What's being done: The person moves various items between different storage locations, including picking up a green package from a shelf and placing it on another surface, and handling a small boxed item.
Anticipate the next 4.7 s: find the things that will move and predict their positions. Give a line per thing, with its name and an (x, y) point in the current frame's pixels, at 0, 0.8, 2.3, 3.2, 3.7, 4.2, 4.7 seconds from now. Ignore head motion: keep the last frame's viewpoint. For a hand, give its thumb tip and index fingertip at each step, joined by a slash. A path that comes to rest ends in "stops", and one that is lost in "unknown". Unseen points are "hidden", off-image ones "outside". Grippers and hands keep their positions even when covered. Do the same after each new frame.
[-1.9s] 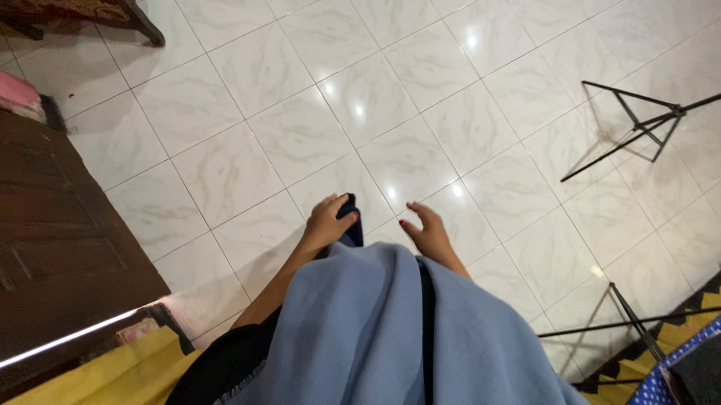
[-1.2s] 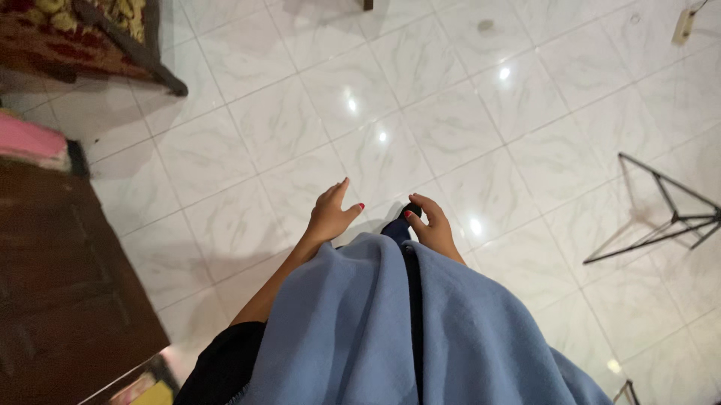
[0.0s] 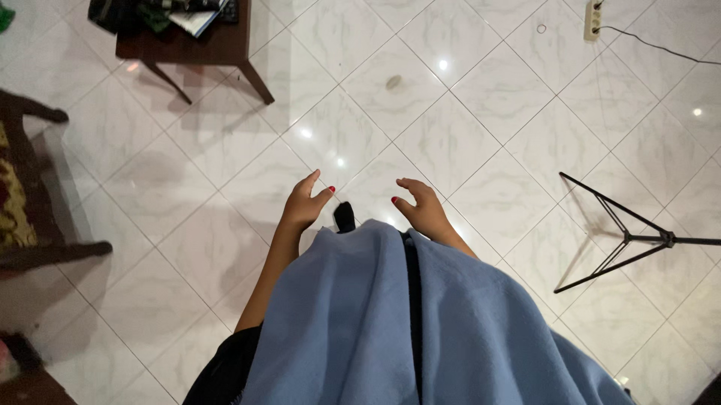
left hand: (332, 189)/(317, 171) (432, 28)/(414, 20) outside outside outside outside outside
right hand: (395, 200)/(398, 182) (501, 54)/(510, 43) outside outside outside outside outside

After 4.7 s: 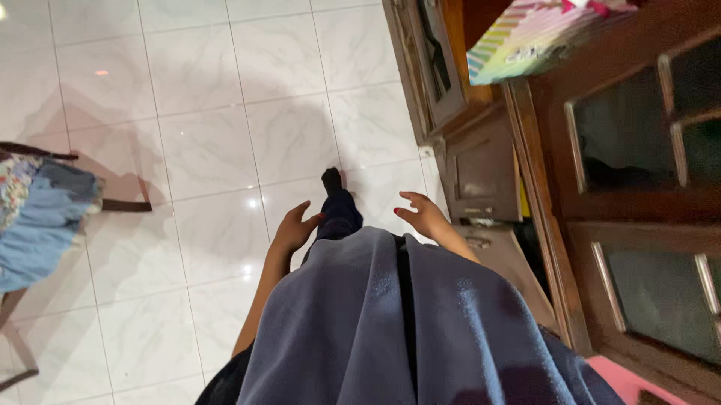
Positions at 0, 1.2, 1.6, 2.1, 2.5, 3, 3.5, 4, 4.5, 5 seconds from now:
left hand: (322, 217)/(308, 203) outside outside outside outside outside outside outside outside outside
right hand: (397, 211)/(402, 194) outside outside outside outside outside outside outside outside (558, 37)/(595, 40)

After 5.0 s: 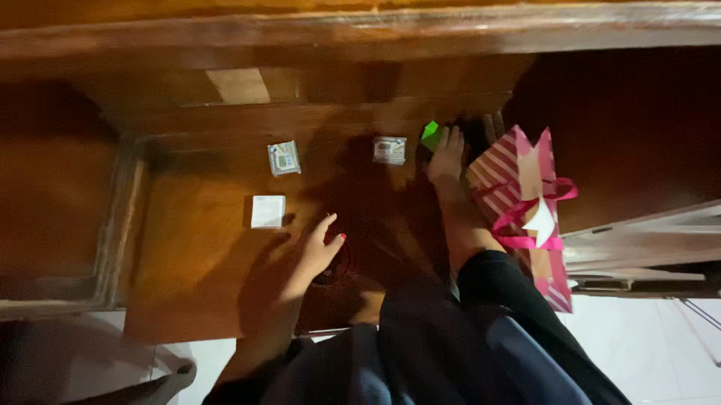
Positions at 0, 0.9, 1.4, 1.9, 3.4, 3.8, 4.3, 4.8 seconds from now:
small bright green box: (431, 135) (478, 238) (511, 328) outside outside outside outside hidden
left hand: (343, 237)/(335, 216) (456, 261)/(439, 225) (489, 315)/(492, 276) outside outside outside outside unknown
right hand: (423, 163)/(450, 129) (498, 266)/(512, 221) (509, 395)/(566, 314) outside outside outside outside unknown

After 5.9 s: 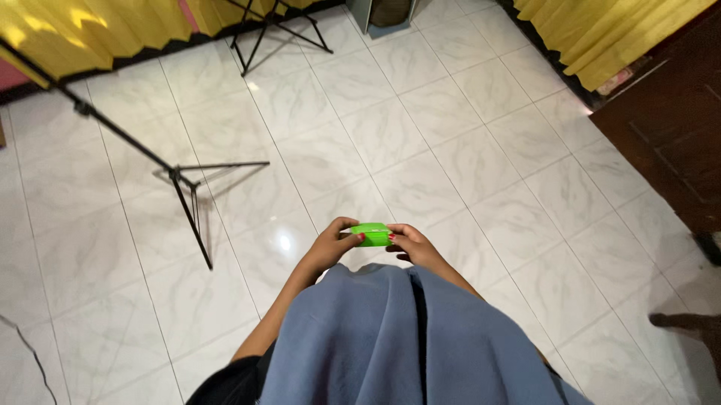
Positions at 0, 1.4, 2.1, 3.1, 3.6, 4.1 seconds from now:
small bright green box: (371, 234) outside outside outside outside outside
left hand: (361, 236)/(358, 225) outside outside outside outside outside
right hand: (392, 236)/(386, 229) outside outside outside outside outside

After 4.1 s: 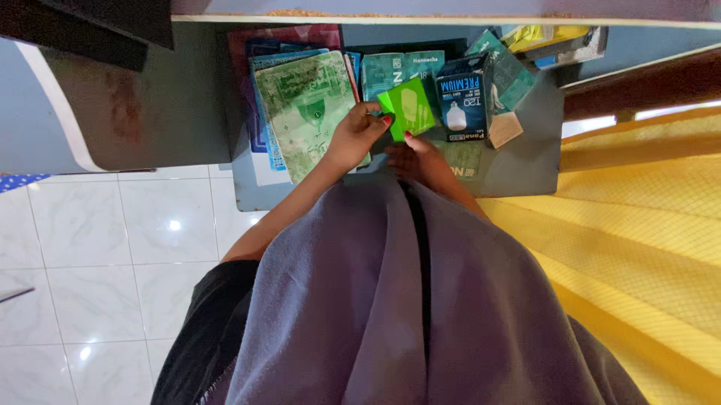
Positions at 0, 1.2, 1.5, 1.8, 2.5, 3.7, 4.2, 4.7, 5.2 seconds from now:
small bright green box: (408, 108) (374, 170) hidden hidden hidden hidden hidden hidden hidden
left hand: (386, 124)/(383, 115) (252, 361)/(236, 353) outside outside outside outside outside outside outside
right hand: (408, 136)/(394, 142) (265, 311)/(266, 308) outside outside outside outside outside outside outside

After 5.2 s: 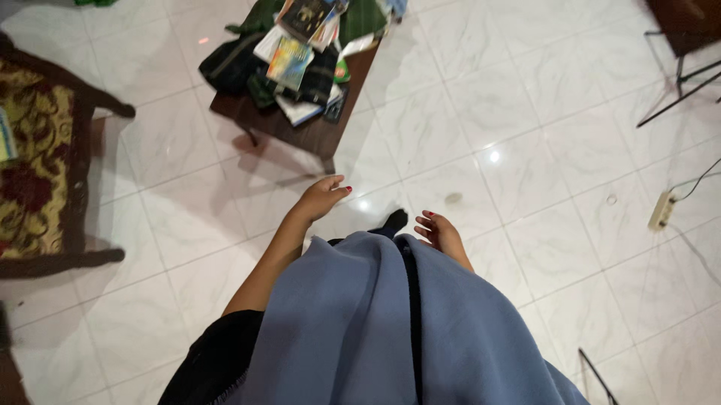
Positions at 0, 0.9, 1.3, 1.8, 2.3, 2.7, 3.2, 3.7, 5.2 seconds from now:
left hand: (348, 190)/(342, 178) (380, 27)/(367, 22) outside outside outside outside outside outside outside
right hand: (433, 215)/(422, 211) outside outside outside outside outside outside outside outside

